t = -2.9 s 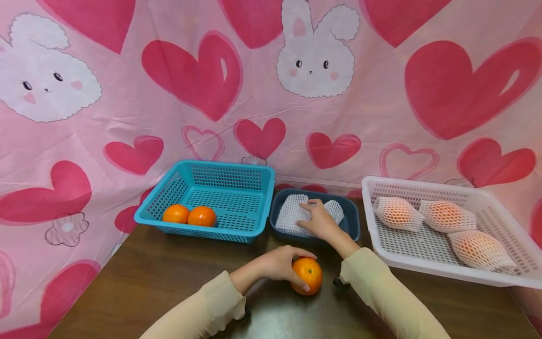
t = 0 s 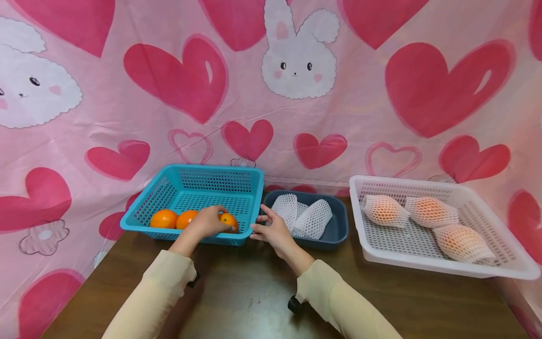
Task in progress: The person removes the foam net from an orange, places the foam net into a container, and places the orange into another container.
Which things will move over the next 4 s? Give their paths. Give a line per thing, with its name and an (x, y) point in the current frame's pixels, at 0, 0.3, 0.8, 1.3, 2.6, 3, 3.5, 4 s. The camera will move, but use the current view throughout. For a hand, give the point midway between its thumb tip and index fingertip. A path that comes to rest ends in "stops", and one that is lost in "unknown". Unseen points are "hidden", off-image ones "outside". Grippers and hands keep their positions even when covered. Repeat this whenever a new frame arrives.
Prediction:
left hand: (229, 223) (227, 222) (221, 220) (223, 218) (253, 202) (273, 203) (304, 202) (328, 212)
right hand: (254, 217) (254, 217) (255, 216) (254, 217) (297, 200) (325, 195) (361, 194) (385, 198)

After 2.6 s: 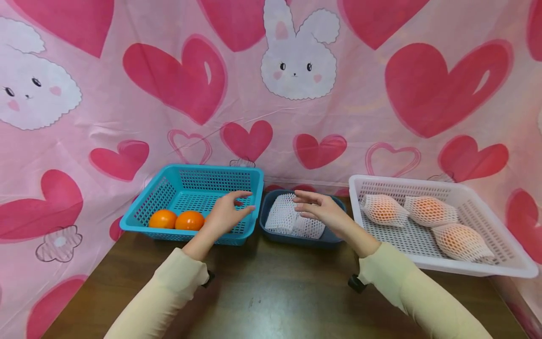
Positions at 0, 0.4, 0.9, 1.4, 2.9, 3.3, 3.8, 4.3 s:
left hand: (252, 202) (273, 203) (303, 202) (328, 212) (366, 235) stops
right hand: (297, 200) (324, 195) (361, 194) (384, 197) (384, 215) stops

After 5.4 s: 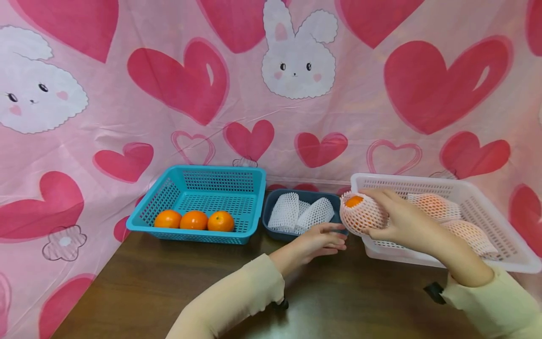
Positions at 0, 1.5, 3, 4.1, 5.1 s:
orange: (362, 214) (315, 254) (306, 269) (306, 272) (301, 270)
white foam net: (362, 215) (316, 255) (307, 268) (307, 268) (303, 260)
left hand: (347, 235) (304, 248) (304, 253) (306, 260) (306, 259)
right hand: (364, 215) (315, 252) (308, 261) stops

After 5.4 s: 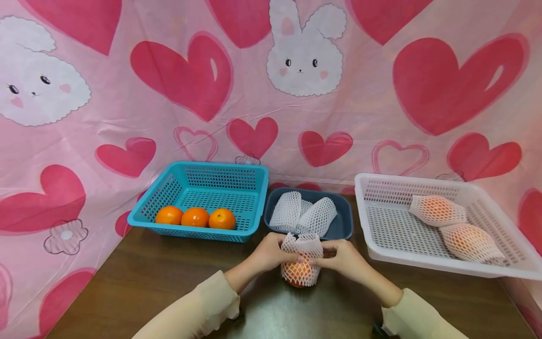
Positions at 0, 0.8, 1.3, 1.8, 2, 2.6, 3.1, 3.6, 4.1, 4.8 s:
orange: (300, 270) (297, 277) (298, 275) (298, 275) (298, 274) (299, 275) (299, 275) (299, 275) (298, 274) (294, 252)
white foam net: (302, 258) (303, 246) (305, 215) (311, 209) stops
left hand: (301, 258) (308, 263) (306, 271) (306, 270) (306, 270) (307, 270) (307, 270) (306, 270) (306, 269) (301, 243)
right hand: (310, 258) (309, 244) (314, 214) (327, 202) (325, 204) (311, 218) (309, 223) (313, 221) (314, 216) (313, 214)

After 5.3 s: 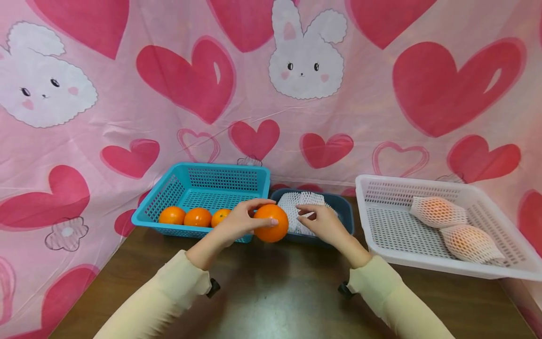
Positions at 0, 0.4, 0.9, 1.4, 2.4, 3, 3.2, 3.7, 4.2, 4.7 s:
orange: (271, 223) (249, 202) (223, 187) (203, 186) (195, 196) (195, 200) (194, 200) (195, 200) (190, 200) (190, 200)
left hand: (275, 213) (248, 191) (218, 176) (197, 176) (193, 188) (194, 199) (192, 198) (193, 187) (210, 172) (233, 172)
right hand: (297, 214) (277, 218) (261, 221) (259, 220) (259, 221) (259, 220) (258, 220) (259, 219) (263, 217) (278, 208)

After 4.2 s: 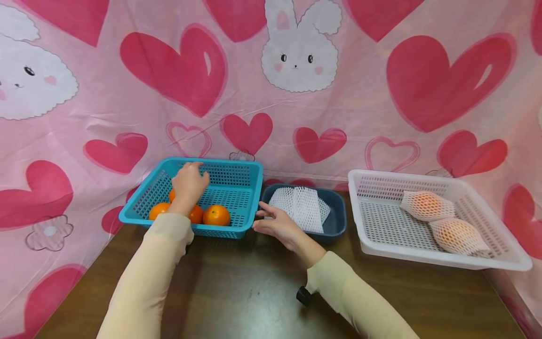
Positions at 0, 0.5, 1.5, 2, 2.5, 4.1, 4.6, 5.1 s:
orange in white foam net: (458, 236) (458, 236) (458, 236) (458, 236) (458, 236) hidden hidden (438, 226)
left hand: (201, 168) (225, 167) (284, 191) (318, 206) (344, 218) (363, 221) stops
right hand: (257, 213) (271, 204) (342, 200) (377, 208) (419, 211) unknown

